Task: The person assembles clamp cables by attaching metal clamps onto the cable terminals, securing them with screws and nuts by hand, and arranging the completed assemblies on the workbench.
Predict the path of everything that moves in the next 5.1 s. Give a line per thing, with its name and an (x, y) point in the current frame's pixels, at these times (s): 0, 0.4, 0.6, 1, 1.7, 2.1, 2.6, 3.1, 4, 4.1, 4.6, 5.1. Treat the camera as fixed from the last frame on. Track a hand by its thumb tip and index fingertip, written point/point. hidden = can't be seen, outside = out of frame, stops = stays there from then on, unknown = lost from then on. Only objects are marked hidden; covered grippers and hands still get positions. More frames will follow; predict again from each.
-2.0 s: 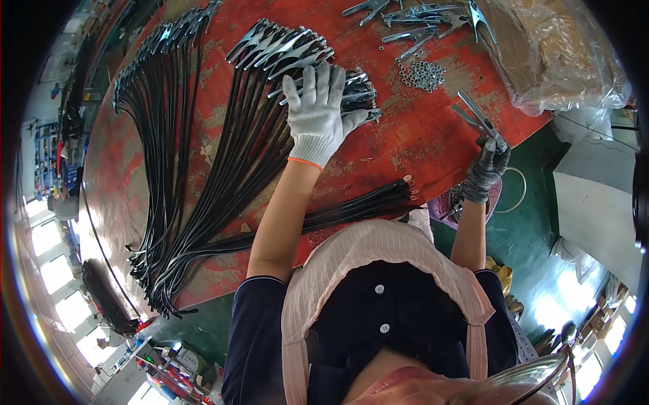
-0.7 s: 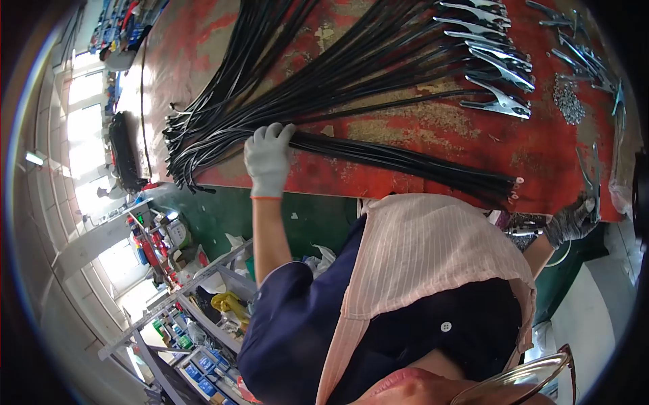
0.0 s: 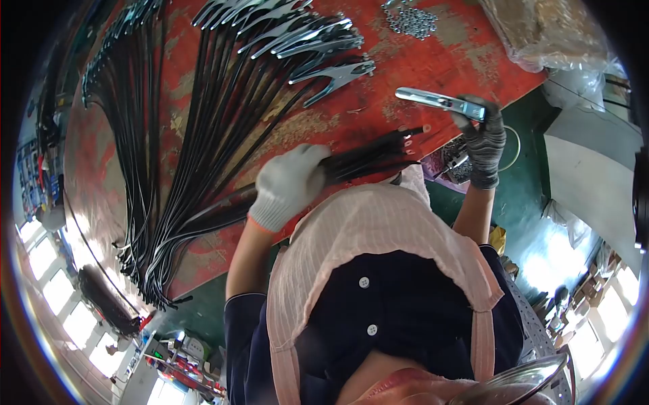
silver metal spring clamp: (444, 102) (450, 103) (451, 106) (414, 140) (403, 163) (384, 112) (413, 93) (443, 120) (472, 105) stops
black cable with copper ring terminal: (274, 184) (282, 165) (266, 162) (273, 166) (267, 182) hidden hidden hidden hidden hidden hidden hidden
left hand: (318, 169)/(320, 156) (345, 139)/(339, 132) (315, 138)/(312, 128) (321, 139)/(325, 135) (383, 174)/(401, 149) (360, 131)/(376, 108) (393, 116)/(429, 96) (408, 134)/(445, 123) (448, 127)/(477, 111) (448, 126)/(479, 114) (447, 131)/(491, 127) (441, 121)/(475, 113)
right hand: (454, 115)/(469, 98) (460, 121)/(468, 100) (463, 127)/(463, 107) (426, 151)/(425, 123) (402, 164)/(392, 133) (412, 135)/(410, 103) (428, 140)/(427, 122) (459, 157)/(469, 132) (480, 133)/(491, 120) (478, 135)/(489, 114) (478, 141)/(482, 116) (476, 146)/(497, 115)

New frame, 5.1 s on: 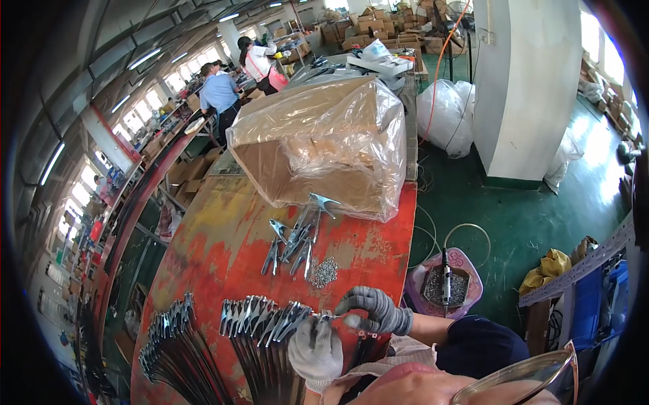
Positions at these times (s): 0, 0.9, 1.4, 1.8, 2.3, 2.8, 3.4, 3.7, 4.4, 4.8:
silver metal spring clamp: (323, 319) (320, 323) (322, 318) (318, 319) (316, 325) (319, 328) (373, 259) (365, 250) (352, 338) (338, 354)
black cable with copper ring terminal: hidden hidden hidden hidden hidden hidden outside (305, 397) (297, 393) (296, 400)
left hand: (329, 329)/(325, 321) (331, 335)/(320, 322) (333, 334)/(324, 320) (329, 332)/(318, 320) (324, 339)/(317, 328) (331, 342)/(322, 328) outside (324, 364)/(319, 362) (320, 364)/(319, 359) (325, 376)/(324, 367)
right hand: (344, 326)/(337, 310) (343, 331)/(332, 316) (335, 329)/(330, 311) (333, 326)/(329, 312) (330, 328)/(329, 319) (336, 337)/(326, 320) (384, 275)/(382, 269) (374, 271)/(367, 269) (364, 336)/(350, 324) (350, 346)/(336, 342)

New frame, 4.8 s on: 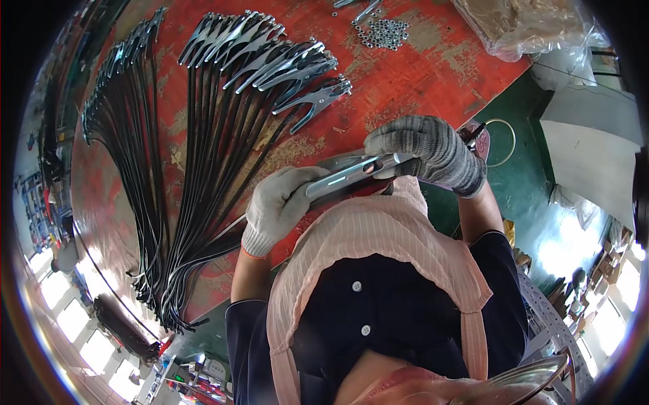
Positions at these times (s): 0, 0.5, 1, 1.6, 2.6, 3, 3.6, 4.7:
silver metal spring clamp: (360, 172) (343, 206) (344, 213) (337, 201) (326, 180) (331, 176) (320, 183) (347, 123)
black cable with copper ring terminal: (248, 215) (237, 206) (234, 208) hidden (234, 224) (239, 219) (234, 219) (265, 189)
left hand: (312, 191)/(318, 174) (320, 210)/(324, 193) (313, 221)/(316, 203) (309, 215)/(315, 199) (307, 198)/(307, 180) (311, 198)/(309, 174) (307, 201)/(302, 175) (334, 136)/(356, 117)
right hand: (383, 171)/(372, 151) (368, 195)/(348, 179) (366, 204)/(341, 187) (362, 203)/(350, 194) (357, 175)/(343, 149) (369, 167)/(343, 143) (363, 148)/(330, 142) (411, 50)/(411, 43)

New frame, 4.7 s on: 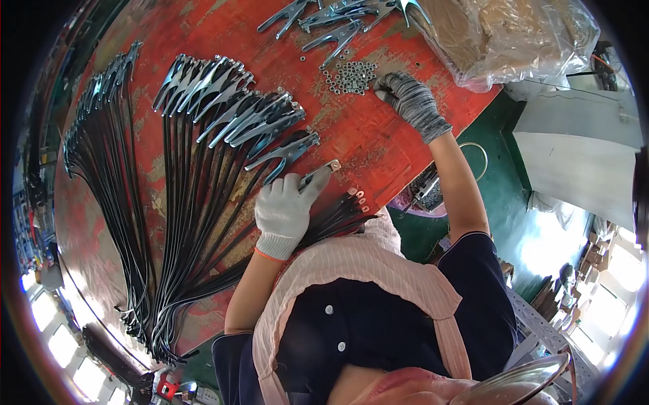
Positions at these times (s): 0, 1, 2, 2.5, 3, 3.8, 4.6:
silver metal spring clamp: (316, 176) (315, 178) (315, 175) (297, 147) (287, 149) stops
silver metal spring clamp: (411, 8) hidden hidden outside (452, 38) (390, 150) (377, 201)
black cable with copper ring terminal: (243, 235) (244, 236) (243, 235) (228, 229) stops
small silver nut: (377, 89) (334, 166) (333, 165) hidden hidden hidden hidden
left hand: (305, 190)/(324, 171) (303, 193)/(324, 170) (303, 191)/(322, 168) (299, 164)/(295, 133) (256, 241)/(245, 227) (230, 269)/(229, 261) (301, 215)/(304, 209)
right hand: (379, 92)/(379, 84) (343, 172)/(337, 160) (361, 181)/(355, 170) (402, 12)/outside (453, 37)/(452, 35) (413, 149)/(408, 127) (389, 214)/(394, 182)

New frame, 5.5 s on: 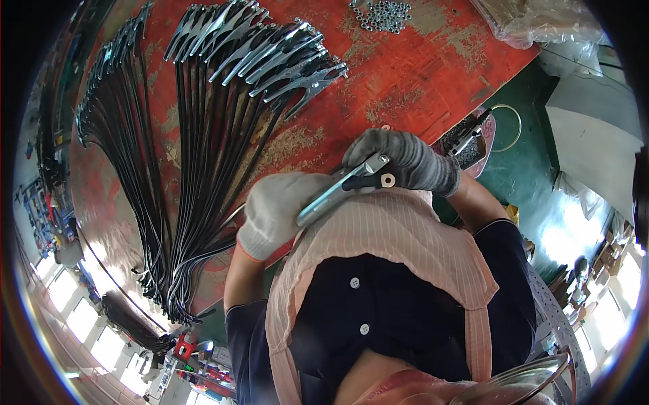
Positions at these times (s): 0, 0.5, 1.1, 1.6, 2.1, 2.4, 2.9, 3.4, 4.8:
silver metal spring clamp: (345, 184) (333, 170) (329, 171) (349, 119) (346, 118) (346, 116) (344, 118) (346, 118) (325, 88)
black cable with copper ring terminal: (237, 212) (242, 221) (236, 224) (257, 188) (260, 183) (260, 184) (261, 183) (259, 184) (243, 178)
small silver nut: hidden hidden hidden hidden (412, 18) (369, 107) (367, 109) (370, 109) hidden
left hand: (324, 200)/(324, 181) (315, 188)/(308, 172) (317, 183)/(311, 161) (334, 133)/(356, 109) (335, 125)/(352, 105) (334, 130)/(353, 104) (333, 132)/(355, 105) (335, 131)/(356, 104) (329, 101)/(316, 67)
right hand: (366, 177)/(353, 161) (375, 161)/(355, 138) (381, 140)/(355, 131) (393, 82)/(388, 72) (408, 25)/(411, 17) (380, 115)/(375, 99) (376, 118)/(369, 104) (378, 127)/(375, 106) outside

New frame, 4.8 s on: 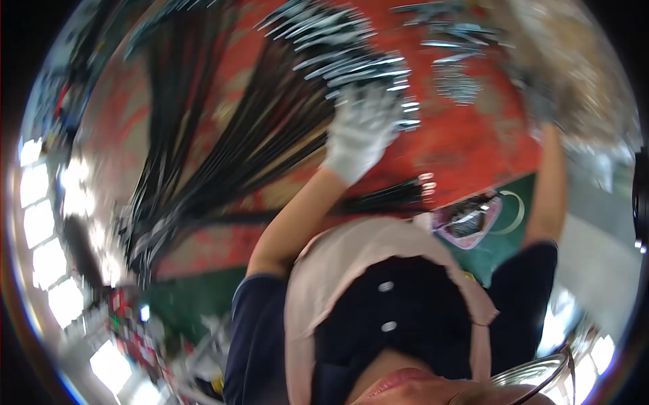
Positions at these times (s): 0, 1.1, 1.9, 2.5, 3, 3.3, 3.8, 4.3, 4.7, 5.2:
silver metal spring clamp: (527, 83) (502, 154) (437, 189) (413, 201) (402, 204) (380, 196) (382, 197) (382, 181) (403, 150) (403, 150)
black cable with copper ring terminal: hidden (292, 193) (310, 186) (304, 189) (296, 180) (292, 188) (291, 193) (290, 193) (314, 174) (317, 171)
left hand: (388, 136)/(394, 104) (336, 194)/(340, 186) (367, 181)/(370, 176) (361, 197)/(368, 191) (359, 203)/(365, 194) (359, 205)/(365, 190) (361, 214)/(361, 194) (360, 190)/(363, 168) (387, 160)/(413, 145) (392, 158)/(409, 146)
right hand: (521, 81)/(520, 70) (501, 171)/(499, 159) (450, 204)/(457, 179) (426, 208)/(431, 188) (421, 210)/(419, 193) (406, 202)/(403, 181) (422, 195)/(410, 177) (431, 166)/(407, 159) (445, 136)/(442, 127) (473, 113)/(476, 105)

